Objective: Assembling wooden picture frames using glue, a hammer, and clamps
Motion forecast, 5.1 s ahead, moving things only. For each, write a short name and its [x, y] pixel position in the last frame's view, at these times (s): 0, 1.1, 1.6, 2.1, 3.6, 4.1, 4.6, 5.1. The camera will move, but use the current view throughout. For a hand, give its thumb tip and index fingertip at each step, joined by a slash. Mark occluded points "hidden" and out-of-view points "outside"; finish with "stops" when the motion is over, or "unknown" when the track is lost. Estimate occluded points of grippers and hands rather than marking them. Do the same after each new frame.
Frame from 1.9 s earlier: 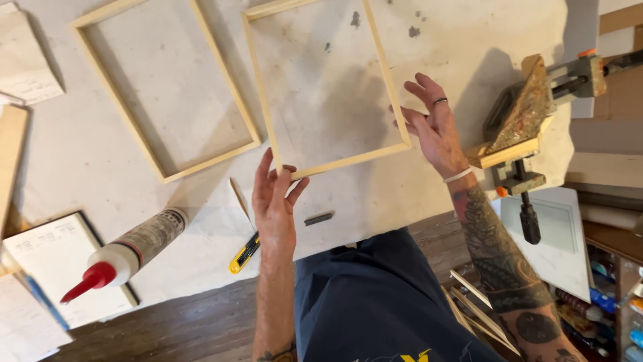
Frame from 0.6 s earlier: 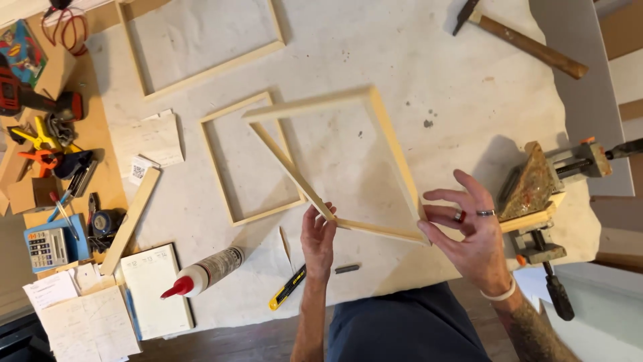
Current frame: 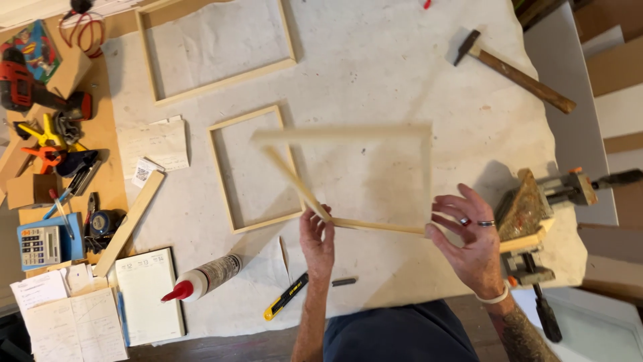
medium wooden frame: [354, 179] [376, 14] [385, 23] [385, 23] [385, 23] [385, 23] [385, 23] hidden
small wooden frame: [257, 168] [257, 168] [258, 167] [307, 142] hidden [259, 66] [259, 97] hidden
large wooden frame: [216, 42] [216, 42] [216, 42] [216, 42] [266, 106] [354, 159] [339, 159] [337, 167]
left hand: [333, 221]/[318, 204] [351, 89]/[343, 76] [231, 197]/[221, 189] [277, 169]/[267, 162] [321, 182]/[320, 180] [349, 266]/[351, 260] [331, 277]/[322, 262] [305, 292]/[311, 283]
right hand: [428, 230]/[464, 183] [431, 41]/[430, 22] [302, 178]/[298, 144] [356, 156]/[349, 129] unknown

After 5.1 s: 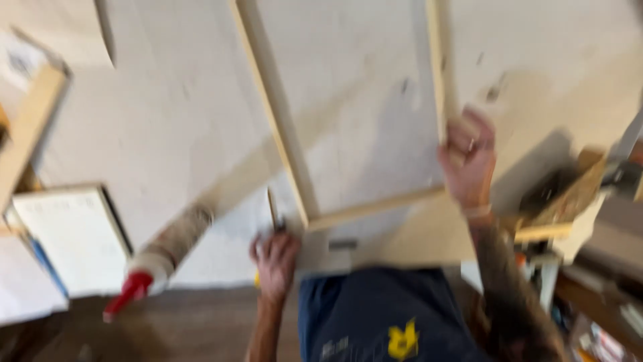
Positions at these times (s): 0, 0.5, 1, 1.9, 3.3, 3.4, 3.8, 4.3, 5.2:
large wooden frame: [352, 101] [376, 160] [386, 179] [357, 201] [357, 200] [357, 200] [358, 200] [361, 194] [335, 148]
yellow and black utility knife: [263, 263] [255, 246] stops
left hand: [291, 252]/[298, 243] [307, 237]/[298, 224] [324, 227]/[324, 214] [328, 224]/[334, 216] [327, 225]/[334, 218] [328, 225]/[335, 219] [330, 225]/[336, 220] [329, 226]/[337, 220] [274, 188]/[251, 167]
right hand: [440, 144]/[472, 111] [376, 231]/[365, 205] [354, 263]/[351, 230] [337, 258]/[342, 231] [340, 257]/[340, 235] [342, 260]/[339, 243] [341, 260]/[337, 242] [339, 265]/[340, 241] [423, 216]/[450, 194]

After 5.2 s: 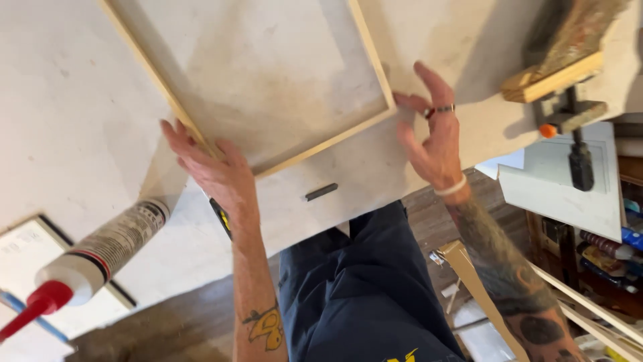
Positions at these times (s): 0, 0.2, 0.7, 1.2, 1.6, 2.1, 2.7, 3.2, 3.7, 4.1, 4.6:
large wooden frame: [256, 65] [270, 80] [256, 75] [266, 90] [266, 88] [253, 47] [235, 4] [248, 25] outside outside outside
left hand: [215, 148]/[165, 125] [208, 126]/[153, 116] [352, 141]/[349, 129] [348, 133]/[346, 127] [364, 136]/[385, 117] [392, 143]/[382, 155] outside [357, 6]/outside outside outside outside
right hand: [401, 115]/[421, 68] [410, 135]/[417, 93] [420, 145]/[407, 118] [403, 145]/[385, 123] [417, 131]/[410, 109] [444, 105]/[431, 85] outside outside outside outside outside

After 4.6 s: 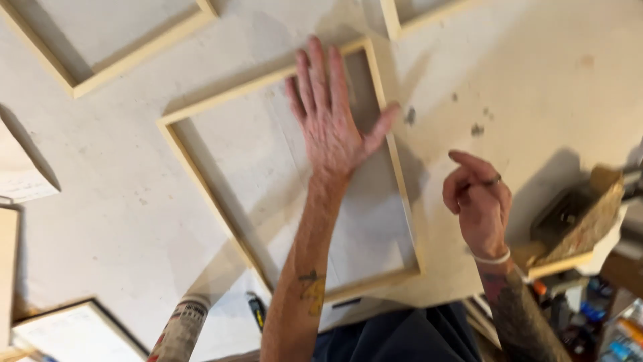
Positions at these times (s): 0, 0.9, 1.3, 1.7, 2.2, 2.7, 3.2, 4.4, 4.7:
large wooden frame: [301, 176] [348, 216] [394, 302] [357, 328] outside outside hidden [142, 7] [136, 52]
left hand: [398, 108]/[332, 54] [392, 303]/[400, 298] outside outside unknown
right hand: [469, 191]/[453, 158] [477, 346]/[468, 323] [496, 346]/[490, 328] [492, 350]/[486, 333] outside/[484, 346] [502, 355]/[492, 335] [512, 359]/[506, 341] [448, 314]/[438, 290] [409, 296]/[399, 268]

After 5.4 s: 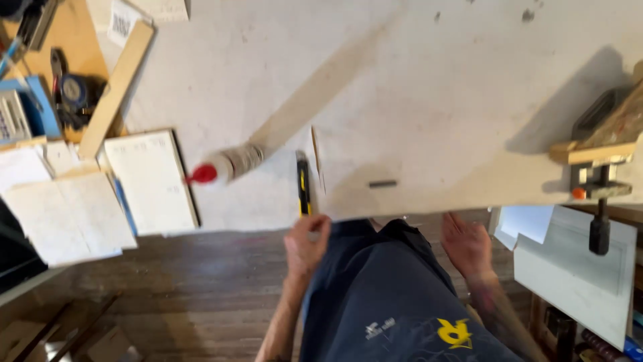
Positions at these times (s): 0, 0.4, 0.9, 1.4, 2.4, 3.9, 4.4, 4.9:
white glue bottle with red nozzle: [229, 164] [229, 164] [229, 164] [229, 164] [222, 114] [208, 119] stops
left hand: [328, 221]/[327, 217] [302, 258]/[296, 250] outside/[269, 267] outside/[32, 319] [222, 133]/[194, 98] [264, 184]/[264, 181] unknown
right hand: [469, 225]/[455, 219] [443, 216]/[437, 211] outside/[301, 339] outside [256, 227]/[257, 213] [613, 58]/[618, 51] outside outside

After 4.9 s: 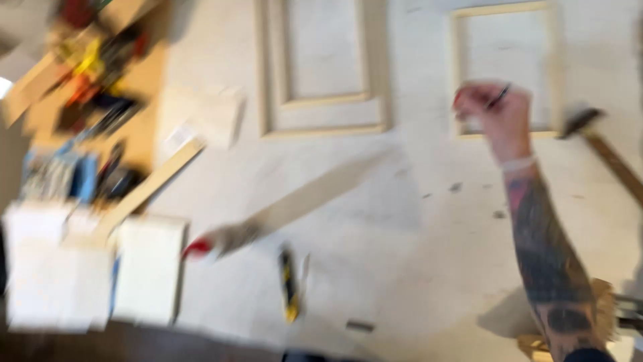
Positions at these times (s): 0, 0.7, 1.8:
white glue bottle with red nozzle: [223, 239] [210, 254] [208, 249]
small red glue cap: [458, 102] [168, 265] [206, 234]
left hand: [233, 346]/[238, 336] [202, 262]/[181, 248] [232, 336]/[231, 330]
right hand: [462, 100]/[458, 98] [167, 268]/[161, 262] [325, 361]/outside

